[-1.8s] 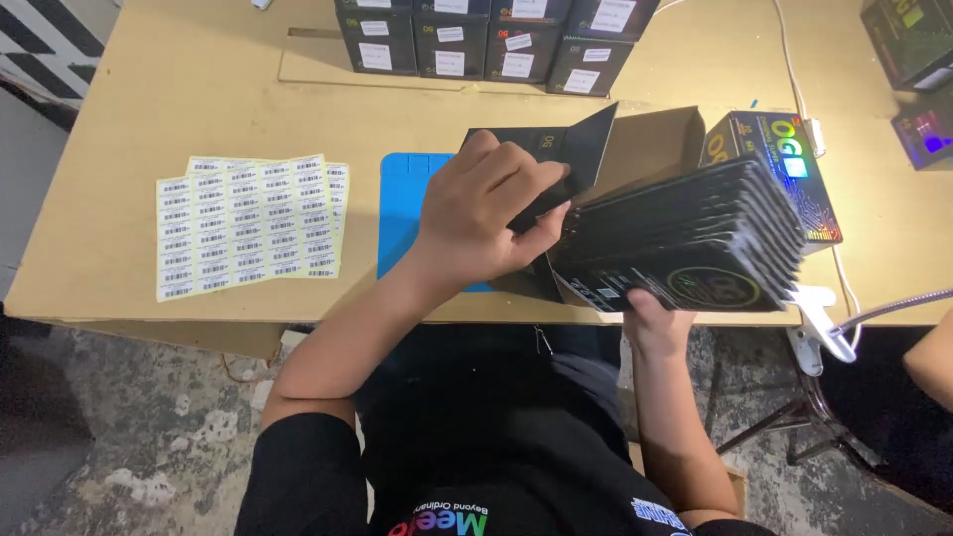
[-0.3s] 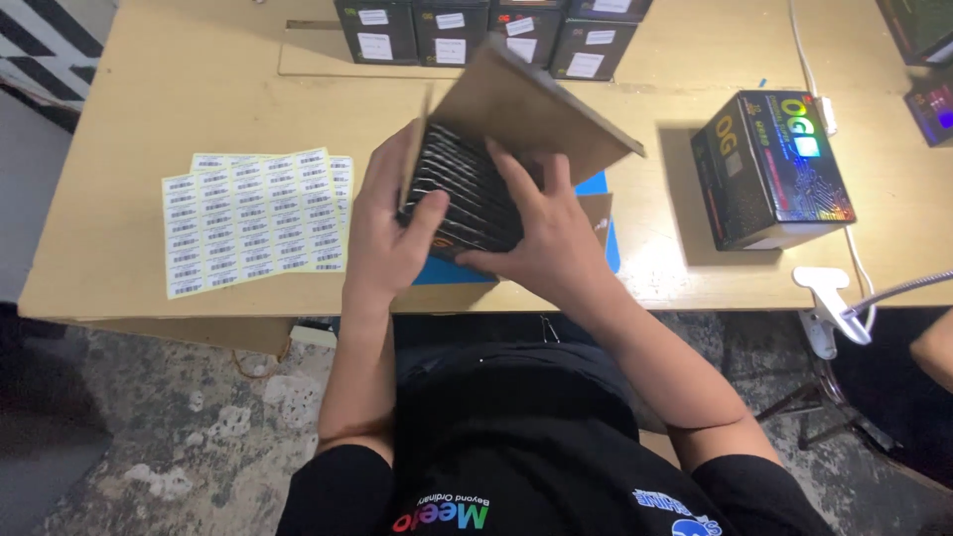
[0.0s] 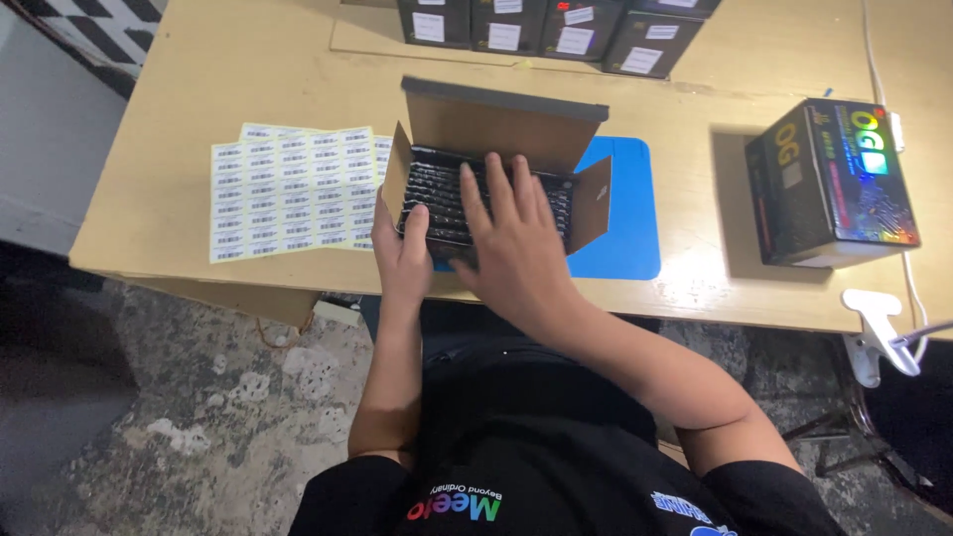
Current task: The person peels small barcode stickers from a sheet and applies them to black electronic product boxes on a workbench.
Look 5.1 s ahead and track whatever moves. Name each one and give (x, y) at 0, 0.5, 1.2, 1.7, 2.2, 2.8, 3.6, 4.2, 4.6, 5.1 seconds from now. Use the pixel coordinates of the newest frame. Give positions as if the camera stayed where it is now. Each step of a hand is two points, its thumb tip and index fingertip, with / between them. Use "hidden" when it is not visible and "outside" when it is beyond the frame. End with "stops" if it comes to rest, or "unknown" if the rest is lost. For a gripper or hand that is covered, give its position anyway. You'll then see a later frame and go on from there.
black OG product box: (491, 186) (501, 187) (504, 195) (498, 204) (499, 203) (494, 207) (514, 212) (916, 155) (896, 138) (888, 149)
left hand: (420, 201)/(393, 160) (443, 235)/(442, 196) (440, 233)/(448, 211) (433, 237)/(441, 194) (432, 220)/(424, 206) (423, 214)/(425, 228) (460, 235)/(444, 169) (558, 274)/(569, 244) (560, 275)/(568, 252) (564, 279)/(573, 258)
right hand: (461, 268)/(464, 174) (452, 279)/(447, 189) (571, 198)/(622, 137) (558, 208)/(557, 211) (541, 246)/(540, 216) (545, 243)/(530, 238) (564, 283)/(618, 224) (914, 194)/outside (893, 165)/outside (905, 169)/outside

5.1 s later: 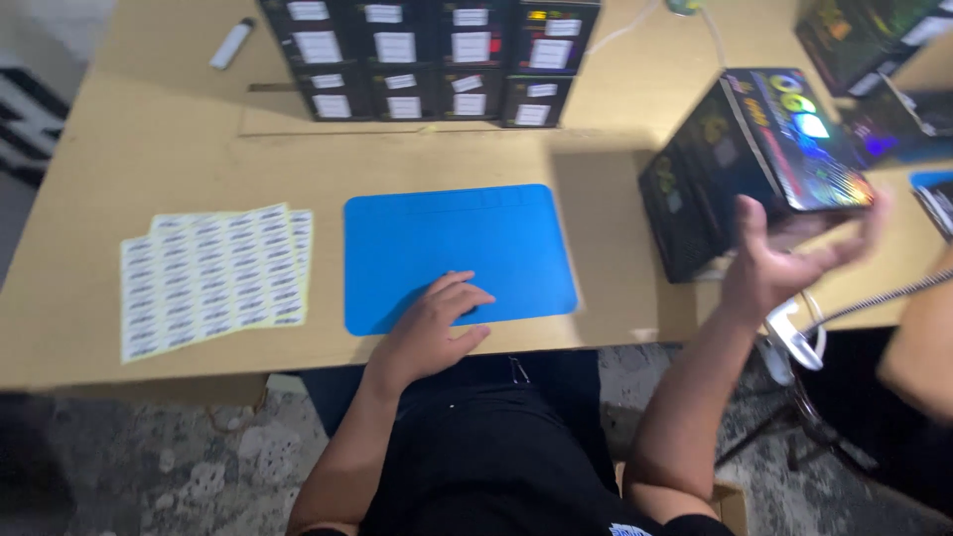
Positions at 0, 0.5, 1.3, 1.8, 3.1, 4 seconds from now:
black OG product box: (310, 27) (310, 27) (310, 27) outside (458, 194) (478, 242)
left hand: (488, 328)/(495, 305) (463, 318)/(477, 291) (366, 59)/outside (370, 37)/outside (495, 275)/(453, 261) (477, 310)/(484, 277)
right hand: (751, 192)/(879, 203) (649, 181)/(649, 181) (472, 229)/(470, 235) (468, 223)/(468, 229) (469, 222)/(466, 177) (499, 226)/(460, 217)

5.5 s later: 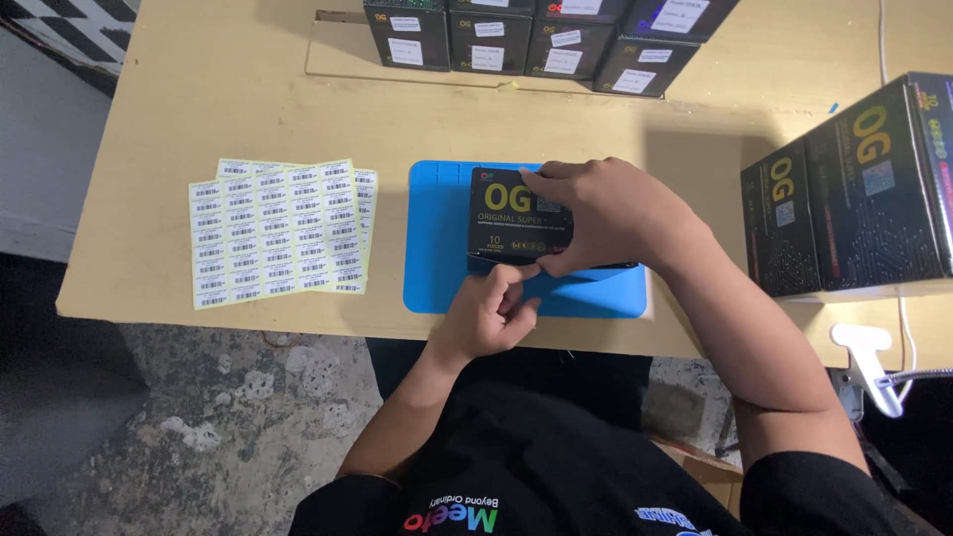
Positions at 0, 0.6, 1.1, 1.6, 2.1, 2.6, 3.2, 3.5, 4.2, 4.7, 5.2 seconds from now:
black OG product box: (543, 220) (548, 220) (551, 217) (535, 212) (546, 199) (550, 193) (549, 191) (554, 193) (553, 202) stops
left hand: (537, 304)/(533, 286) (524, 297)/(533, 284) (516, 292)/(537, 273) (543, 228)/(546, 184) (515, 209)/(546, 154) (418, 228)/(440, 186) (461, 302)/(451, 212) (436, 288)/(431, 266) (529, 323)/(532, 262) (531, 323)/(538, 270) (532, 327)/(538, 273)
right hand: (545, 267)/(529, 187) (540, 267)/(527, 189) (544, 248)/(531, 187) (599, 226)/(587, 228) (566, 288)/(561, 277) (678, 265)/(666, 258) (591, 298)/(646, 231) (644, 265)/(655, 249) (527, 235)/(544, 204) (518, 230)/(538, 192) (510, 222)/(543, 181)

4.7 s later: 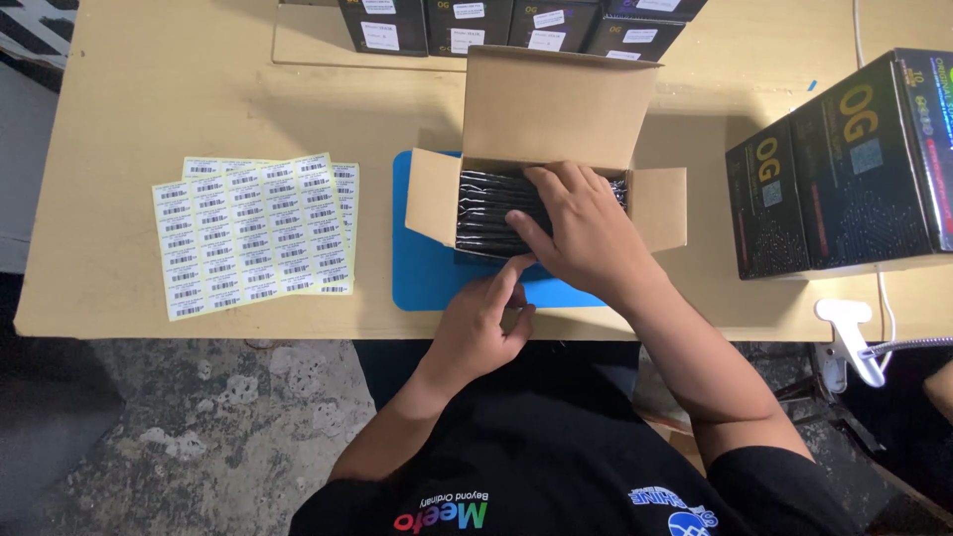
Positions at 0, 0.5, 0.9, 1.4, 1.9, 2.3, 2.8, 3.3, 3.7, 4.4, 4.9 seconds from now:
black OG product box: (543, 186) (546, 192) (553, 191) (548, 191) (554, 192) (554, 191) (573, 177) (582, 195) (569, 188) (493, 212) (309, 190)
stack of black packets: (524, 213) (527, 213) (531, 214) (526, 213) (525, 214) (522, 212) (567, 217) (617, 223) (661, 229) (555, 224) (495, 222)
left hand: (528, 313)/(533, 258) (529, 316)/(534, 261) (525, 319)/(537, 267) (518, 326)/(539, 271) (516, 321)/(537, 276) (518, 310)/(534, 266) (514, 304)/(465, 201) (538, 268)/(515, 215) (524, 278)/(487, 198) (399, 314)/(396, 226) (280, 217)/(288, 180)
right hand: (512, 217)/(529, 177) (503, 209)/(534, 166) (546, 266)/(543, 172) (529, 271)/(534, 180) (525, 268)/(529, 179) (523, 260)/(533, 183) (535, 223)/(523, 150) (549, 237)/(542, 175) (618, 249)/(601, 197) (609, 219)/(581, 224) (471, 199)/(459, 208)

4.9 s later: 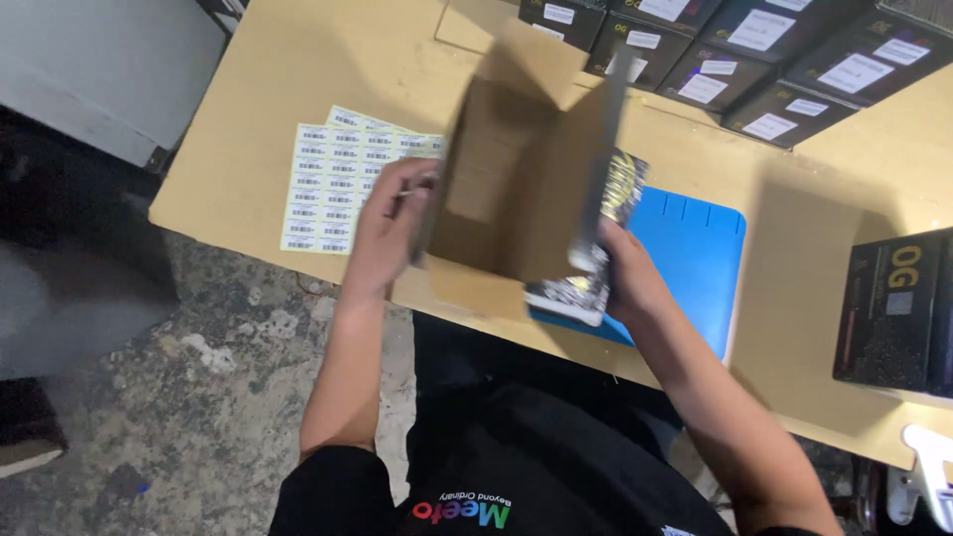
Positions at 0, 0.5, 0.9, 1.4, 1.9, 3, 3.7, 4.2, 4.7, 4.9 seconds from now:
black OG product box: (514, 179) (369, 133) (359, 141) (357, 118) stops
stack of black packets: (599, 246) (455, 169) (450, 174) (456, 177) (456, 177) (458, 168) (465, 165) (457, 170) stops
barcode sticker sheet: (350, 191) (350, 191) (350, 191) (350, 191) (333, 221) (341, 202) (300, 213) (284, 296) (475, 342) (627, 289)
left hand: (420, 186)/(438, 154) (307, 148)/(334, 132) (300, 154)/(339, 143) (330, 248)/(278, 219) (351, 253)/(305, 232) (295, 226)/(292, 211) (240, 245)/(221, 231) (252, 365)/(218, 390) (353, 301)/(320, 286) (278, 236)/(289, 209)
right hand: (589, 219)/(568, 223) (436, 135)/(489, 157) (442, 145)/(465, 189) (506, 243)/(532, 231) (393, 323)/(373, 275) (443, 248)/(408, 209) (445, 247)/(411, 210) (439, 257)/(409, 210) (532, 331)/(529, 313) (668, 305)/(674, 291)

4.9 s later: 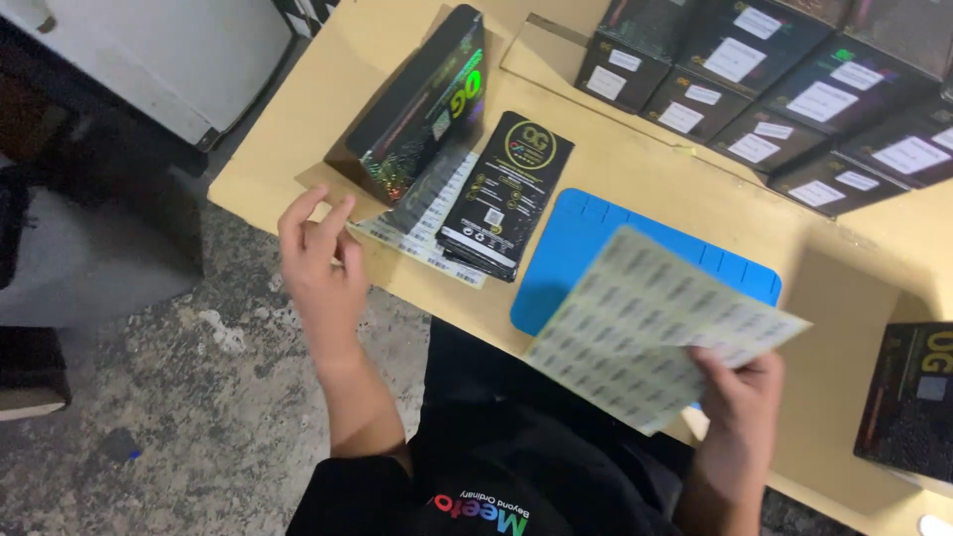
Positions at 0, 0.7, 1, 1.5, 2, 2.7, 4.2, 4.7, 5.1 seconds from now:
barcode sticker sheet: (655, 328) (741, 393) (783, 407) (711, 349) (715, 326) (719, 318) (713, 318) (683, 309) (679, 305)
left hand: (337, 224)/(354, 200) (540, 353)/(542, 339) (670, 394)/(693, 362) (659, 337)/(656, 333) (632, 354)/(645, 321) (715, 374)/(693, 370) (694, 381)/(696, 368) (687, 383)/(699, 353) (686, 379)/(699, 359)
right hand: (698, 350)/(705, 337) (793, 406)/(788, 382) (799, 398)/(793, 368) (725, 409)/(740, 375) (718, 369)/(737, 371) (514, 447)/(503, 384) (688, 394)/(723, 365) (679, 372)/(685, 359) (679, 377)/(682, 362)

